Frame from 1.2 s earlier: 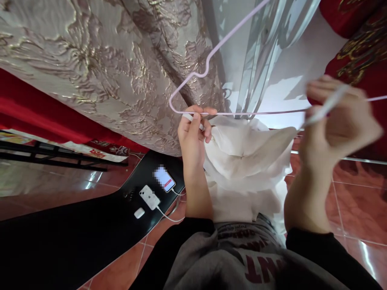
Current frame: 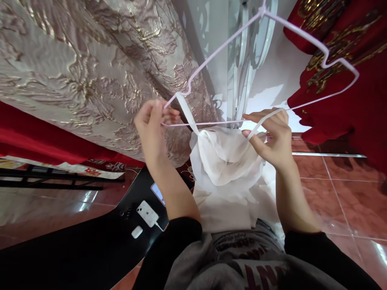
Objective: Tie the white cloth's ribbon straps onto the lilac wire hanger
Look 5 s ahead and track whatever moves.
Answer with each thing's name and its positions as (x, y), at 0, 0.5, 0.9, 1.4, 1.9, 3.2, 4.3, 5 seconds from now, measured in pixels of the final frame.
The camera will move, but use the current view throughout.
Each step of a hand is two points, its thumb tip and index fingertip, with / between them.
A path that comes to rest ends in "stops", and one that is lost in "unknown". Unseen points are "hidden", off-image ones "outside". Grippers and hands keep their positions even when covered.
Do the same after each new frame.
lilac wire hanger: (257, 74) (247, 79) (250, 78) (259, 67) (256, 73) (252, 80) (252, 79) (254, 76)
white cloth with ribbon straps: (231, 173) (247, 168) (237, 172) (236, 168) (231, 168) (244, 169) (231, 173) (242, 171)
left hand: (157, 98)/(169, 107) (139, 110)/(154, 118) (144, 105)/(158, 116) (207, 123)/(207, 117) (155, 130)/(155, 117) (183, 119)/(192, 128) (156, 99)/(163, 102) (166, 112)/(172, 120)
right hand: (242, 133)/(241, 121) (365, 78)/(373, 72) unknown

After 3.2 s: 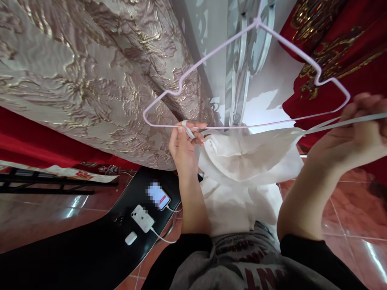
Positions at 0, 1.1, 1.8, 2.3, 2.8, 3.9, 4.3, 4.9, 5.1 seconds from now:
lilac wire hanger: (251, 85) (251, 84) (252, 81) (259, 74) (259, 78) (246, 86) (253, 83) (250, 85) (248, 85)
white cloth with ribbon straps: (243, 171) (230, 175) (241, 173) (237, 173) (232, 171) (243, 171) (237, 173) (229, 176) (229, 176)
left hand: (182, 121)/(191, 130) (156, 101)/(162, 104) (166, 114)/(172, 122) (201, 129)/(204, 132) (140, 131)/(141, 117) (190, 123)/(190, 126) (186, 133)/(177, 123) (171, 103)/(172, 98) (164, 95)/(161, 91)
right hand: (310, 99)/(303, 77) (253, 131)/(259, 110) (322, 85)/(322, 80) (244, 124)/(239, 116) (245, 135)/(239, 130) outside (264, 114)/(257, 118) (249, 130)/(252, 121) (250, 132)/(252, 123)

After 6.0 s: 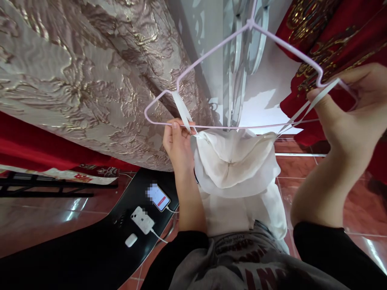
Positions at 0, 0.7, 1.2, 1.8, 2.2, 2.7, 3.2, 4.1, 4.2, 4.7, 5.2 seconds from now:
left hand: (174, 120)/(182, 129) (177, 121)/(182, 128) (189, 124)/(192, 127) (112, 126)/(138, 99) (177, 130)/(182, 123) (177, 126)/(181, 132) (179, 127)/(182, 132) (173, 102)/(153, 78) (169, 100)/(172, 80) (152, 120)/(166, 131) (155, 117)/(163, 123)
right hand: (307, 95)/(315, 95) (291, 100)/(310, 93) (301, 102)/(329, 62) (237, 134)/(230, 126) (239, 138)/(232, 129) (296, 110)/(287, 103) (362, 122)/outside (239, 137)/(235, 129) (241, 139)/(237, 129) (320, 113)/(341, 95) (321, 86)/(328, 66)

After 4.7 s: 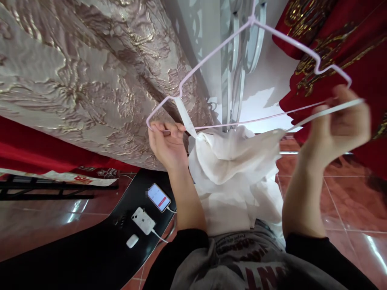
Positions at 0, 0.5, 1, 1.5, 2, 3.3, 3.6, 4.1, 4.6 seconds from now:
lilac wire hanger: (250, 79) (249, 80) (249, 76) (244, 82) (240, 83) (237, 84) (245, 84) (243, 82) (242, 85)
white cloth with ribbon straps: (233, 173) (233, 176) (235, 174) (229, 173) (234, 175) (225, 176) (227, 177) (230, 176) (236, 176)
left hand: (150, 120)/(164, 131) (153, 117)/(161, 124) (202, 128)/(209, 129) (159, 129)/(166, 120) (175, 122)/(183, 130) (135, 122)/(125, 108) (151, 108)/(171, 95) (153, 118)/(161, 122) (143, 112)/(153, 119)
right hand: (319, 110)/(340, 92) (319, 83)/(326, 62) (238, 123)/(234, 118) (237, 139)/(231, 126) (291, 110)/(286, 103) (248, 134)/(248, 129) (248, 134)/(249, 130) (255, 133)/(255, 123) (299, 92)/(303, 93)

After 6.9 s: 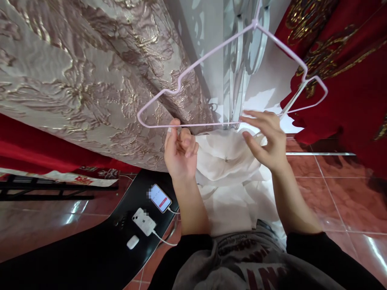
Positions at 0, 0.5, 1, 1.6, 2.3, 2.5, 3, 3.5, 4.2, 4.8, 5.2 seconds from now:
lilac wire hanger: (243, 82) (245, 83) (242, 84) (257, 78) (255, 82) (252, 83) (248, 84) (250, 80) (254, 83) (260, 72) (265, 76)
white cloth with ribbon straps: (231, 172) (236, 173) (242, 169) (234, 174) (229, 173) (229, 175) (229, 176) (237, 172) (238, 175) (238, 174) (233, 172)
left hand: (174, 123)/(181, 128) (172, 118)/(183, 130) (169, 115)/(179, 129) (172, 146)/(173, 122) (162, 107)/(162, 103) (166, 134)/(160, 111) (163, 93)/(168, 91) (166, 122)/(175, 132) (161, 117)/(172, 129) (191, 135)/(198, 143) (141, 132)/(144, 120)
right hand: (246, 134)/(243, 120) (291, 108)/(289, 105) (373, 95)/outside (270, 114)/(259, 102) (255, 122)/(258, 101) (255, 123)/(257, 102) (250, 129)/(251, 108) (310, 118)/(350, 97) (313, 96)/(317, 83) (243, 128)/(237, 117) (248, 133)/(243, 127)

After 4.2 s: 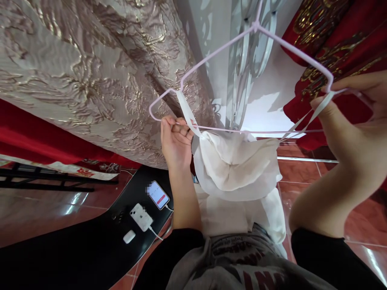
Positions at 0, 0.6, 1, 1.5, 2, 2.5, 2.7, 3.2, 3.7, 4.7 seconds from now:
lilac wire hanger: (256, 87) (263, 76) (268, 80) (250, 85) (250, 86) (251, 87) (248, 88) (257, 89) (265, 89) (263, 86)
white cloth with ribbon straps: (236, 177) (236, 176) (231, 174) (236, 176) (236, 176) (235, 178) (234, 177) (245, 173) (243, 176) (233, 177)
left hand: (163, 115)/(173, 128) (191, 134)/(198, 143) (143, 129)/(146, 117) (179, 125)/(187, 133) (177, 125)/(185, 133) (176, 127)/(184, 135) (176, 127)/(184, 136) (176, 127)/(184, 136) (184, 127)/(190, 135) (188, 99)/(187, 106)
right hand: (314, 102)/(319, 90) (244, 130)/(238, 120) (248, 135)/(243, 130) (280, 122)/(310, 91) (297, 107)/(296, 111) (288, 117)/(297, 111) (292, 105)/(308, 77) (381, 105)/outside (368, 126)/(352, 117) (256, 140)/(257, 140)

